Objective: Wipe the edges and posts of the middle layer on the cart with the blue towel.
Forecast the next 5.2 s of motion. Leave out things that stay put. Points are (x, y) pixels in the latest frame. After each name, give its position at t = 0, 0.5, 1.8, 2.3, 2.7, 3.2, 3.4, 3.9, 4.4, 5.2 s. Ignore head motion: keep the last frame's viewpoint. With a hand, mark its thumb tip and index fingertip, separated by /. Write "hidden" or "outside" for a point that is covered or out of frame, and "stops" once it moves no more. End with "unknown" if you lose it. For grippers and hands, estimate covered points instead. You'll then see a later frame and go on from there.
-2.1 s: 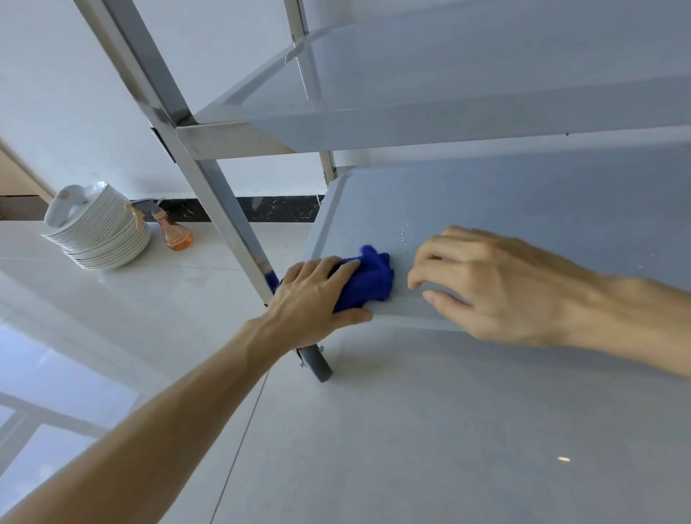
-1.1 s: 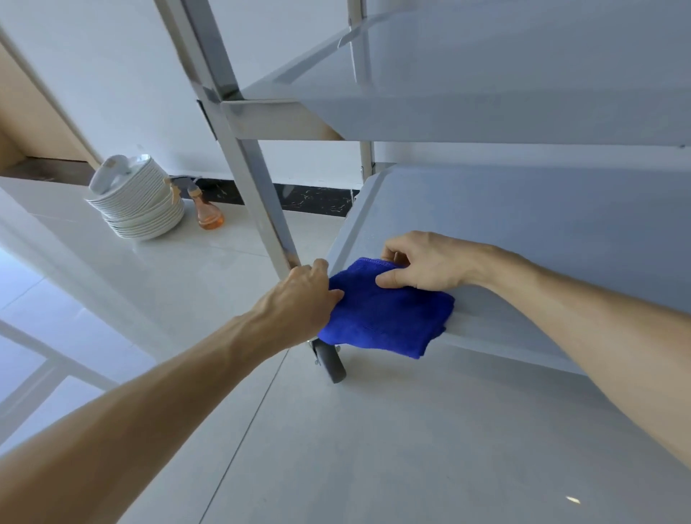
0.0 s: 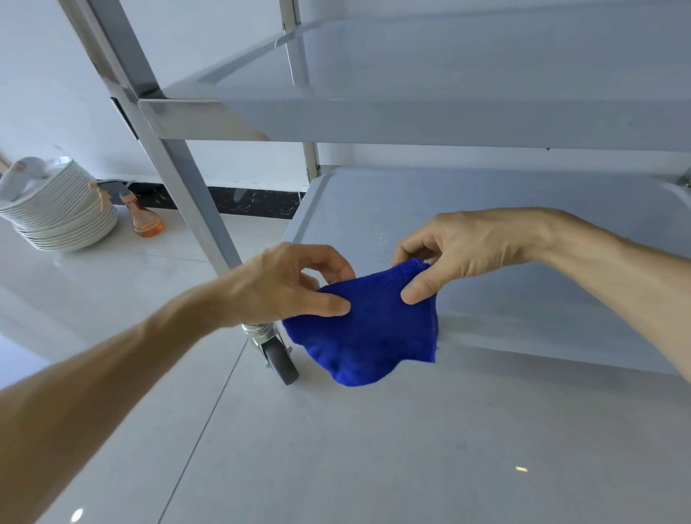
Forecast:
blue towel: (367, 324) (356, 302) (308, 273) (340, 243) (329, 237) (376, 222) (335, 197) (428, 201) (397, 198) (437, 211)
left hand: (350, 304)/(354, 287) (333, 245)/(348, 233) (342, 261)/(338, 232) (378, 232)/(366, 208) (365, 226)/(357, 203) (407, 217)/(405, 193) (364, 185)/(351, 172) (462, 201)/(459, 186) (434, 186)/(418, 170) (374, 208)/(373, 200)
right hand: (407, 300)/(401, 291) (401, 260)/(397, 255) (439, 275)/(431, 255) (443, 271)/(432, 257) (431, 274)/(429, 254) (432, 275)/(430, 259) (430, 276)/(431, 260) (433, 273)/(428, 254) (432, 271)/(427, 251) (399, 209)/(401, 192)

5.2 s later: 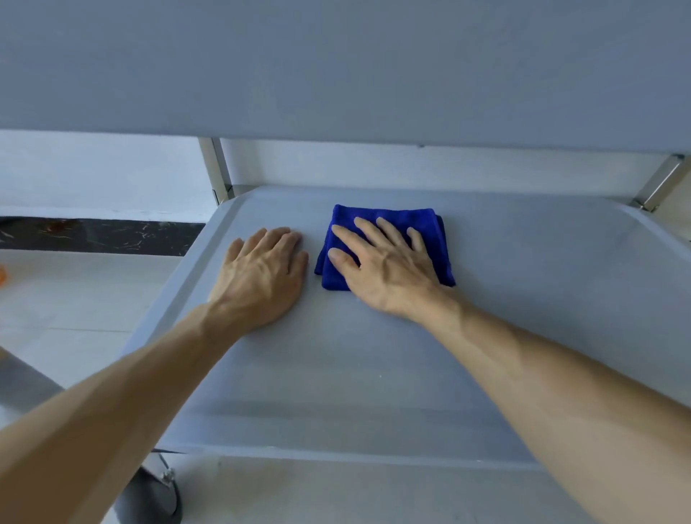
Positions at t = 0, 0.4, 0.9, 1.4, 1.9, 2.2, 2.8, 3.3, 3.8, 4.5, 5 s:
blue towel: (385, 248) (430, 224) (487, 289) (431, 382) (529, 401) (524, 415) (312, 388) (343, 384) (676, 410) outside (684, 411)
left hand: (301, 249)/(300, 235) (298, 251)/(301, 235) (301, 248)/(301, 235) (301, 249)/(300, 234) (350, 291)/(363, 267) (257, 324)/(287, 298) (202, 294)/(275, 287) (208, 308)/(275, 284) (263, 301)/(287, 289) (442, 325)/(433, 289) (444, 323)/(433, 291)
right hand: (334, 249)/(337, 224) (380, 219)/(385, 224) (444, 269)/(426, 257) (377, 422)/(364, 330) (431, 473)/(426, 331) (517, 508)/(458, 373) (283, 471)/(236, 388) (317, 452)/(281, 376) (647, 462)/(607, 381) outside (657, 399)/(594, 339)

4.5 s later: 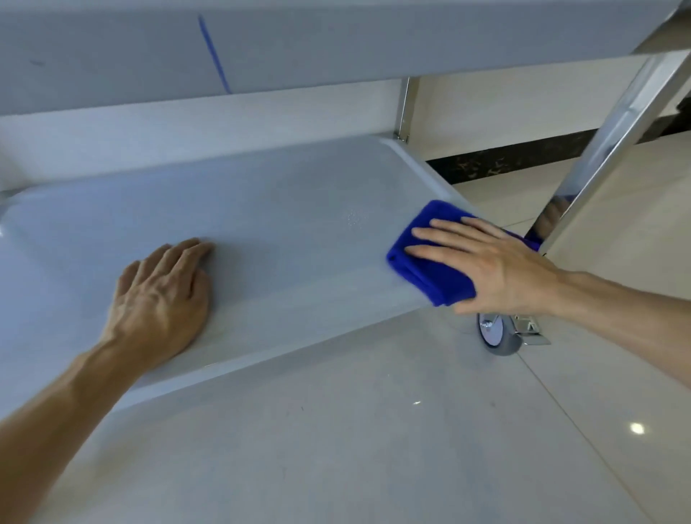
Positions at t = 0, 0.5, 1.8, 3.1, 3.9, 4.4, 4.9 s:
blue towel: (453, 253) (368, 278) (266, 235) (371, 158) (410, 186) (428, 269) (643, 276)
left hand: (202, 272)/(209, 245) (202, 269)/(209, 246) (178, 251)/(180, 234) (180, 252)/(179, 229) (184, 252)/(180, 228) (289, 228)/(299, 212) outside
right hand: (448, 306)/(408, 244) (342, 275)/(321, 248) (212, 243)/(214, 212) (355, 149)/(370, 156) (381, 190)/(400, 166) (419, 321)/(401, 251) outside/(610, 232)

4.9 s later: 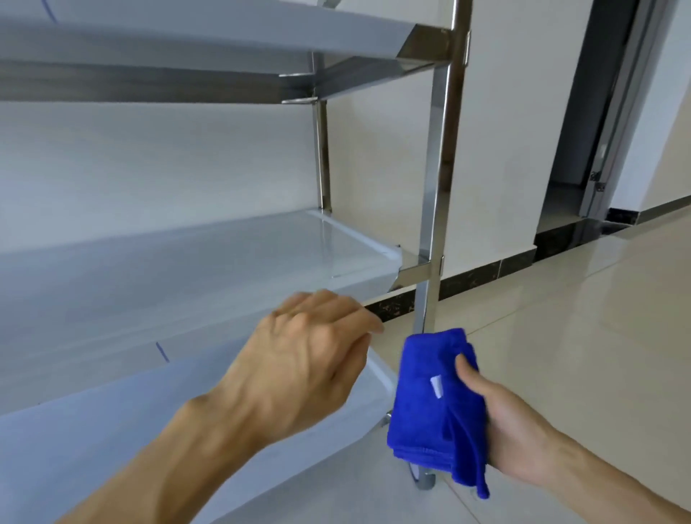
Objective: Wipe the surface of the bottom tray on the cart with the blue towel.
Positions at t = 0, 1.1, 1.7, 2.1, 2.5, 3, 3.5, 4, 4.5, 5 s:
blue towel: (438, 405) (424, 225) (419, 329) (418, 341) (416, 366) (432, 400) (485, 352) (528, 332) outside outside
three-tier steel cart: (194, 281) (194, 281) (194, 281) (194, 281) (194, 281) (194, 281) (194, 281) (190, 315) (102, 378) hidden
left hand: (358, 337)/(373, 332) (339, 321)/(339, 274) (340, 322)/(338, 272) (340, 320)/(337, 270) (339, 318)/(337, 270) (340, 324)/(340, 269) (333, 335)/(335, 285) (344, 363)/(331, 317) (362, 471)/(308, 424) unknown
right hand: (448, 359)/(422, 376) (408, 207)/(438, 176) (399, 316)/(417, 293) (399, 314)/(418, 304) (397, 354)/(414, 330) (413, 380)/(415, 364) (465, 317)/(460, 305) (500, 286)/(497, 273) (670, 376)/(629, 353) outside

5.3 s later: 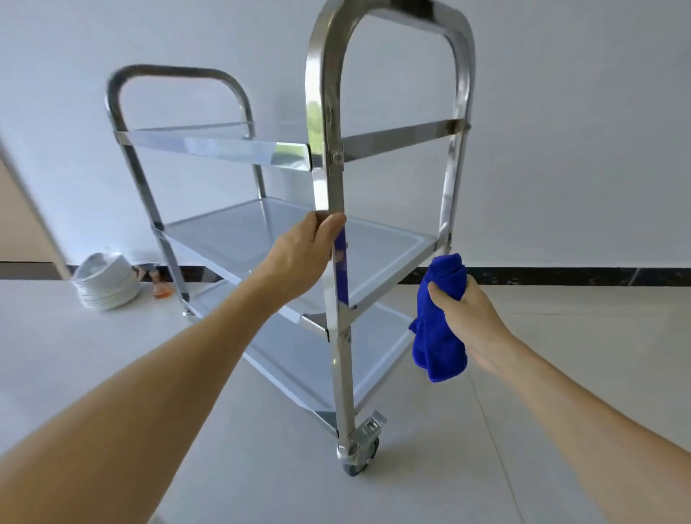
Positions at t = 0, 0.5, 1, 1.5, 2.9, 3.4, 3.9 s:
blue towel: (439, 318) (263, 67) (73, 177) (193, 165) (345, 119) (305, 110) (331, 277)
three-tier steel cart: (297, 248) (272, 267) (205, 284) (201, 288) (207, 287) stops
left hand: (338, 214)/(341, 240) (148, 252)/(149, 227) outside outside outside outside outside
right hand: (430, 284)/(433, 276) (225, 100)/(220, 34) (40, 195)/outside (159, 180)/(129, 131) (333, 64)/(346, 52) (267, 78)/(311, 1) (308, 258)/(344, 225)

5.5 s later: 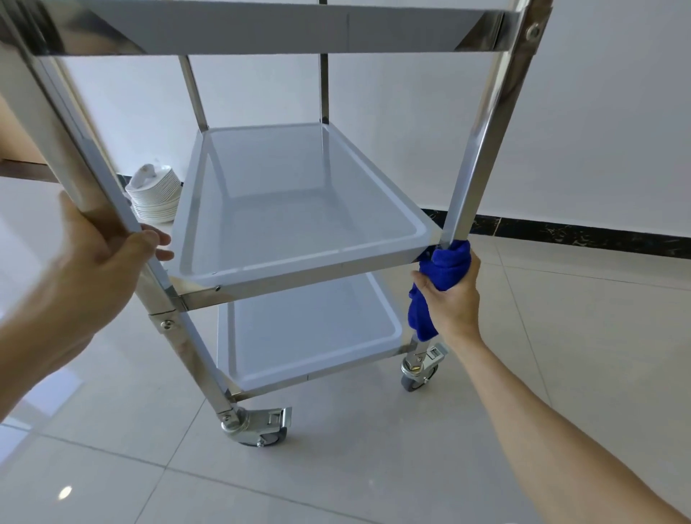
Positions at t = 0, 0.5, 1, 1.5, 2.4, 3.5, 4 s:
blue towel: (436, 285) (421, 345) (426, 339) (433, 314) (193, 301) (228, 379) (244, 409)
three-tier steel cart: (297, 205) (297, 205) (297, 205) (299, 201) (309, 211) (282, 240) (282, 240)
left hand: (147, 234)/(127, 209) (144, 236)/(123, 210) (167, 225)/(149, 225) (168, 224)/(139, 216) (100, 164)/(175, 210) (110, 173)/(181, 206) (68, 179)/(155, 227)
right hand: (418, 275)/(451, 249) (405, 334)/(430, 317) (413, 326)/(437, 309) (428, 292)/(445, 279) (185, 305)/(216, 247) (207, 382)/(247, 345) (243, 382)/(263, 357)

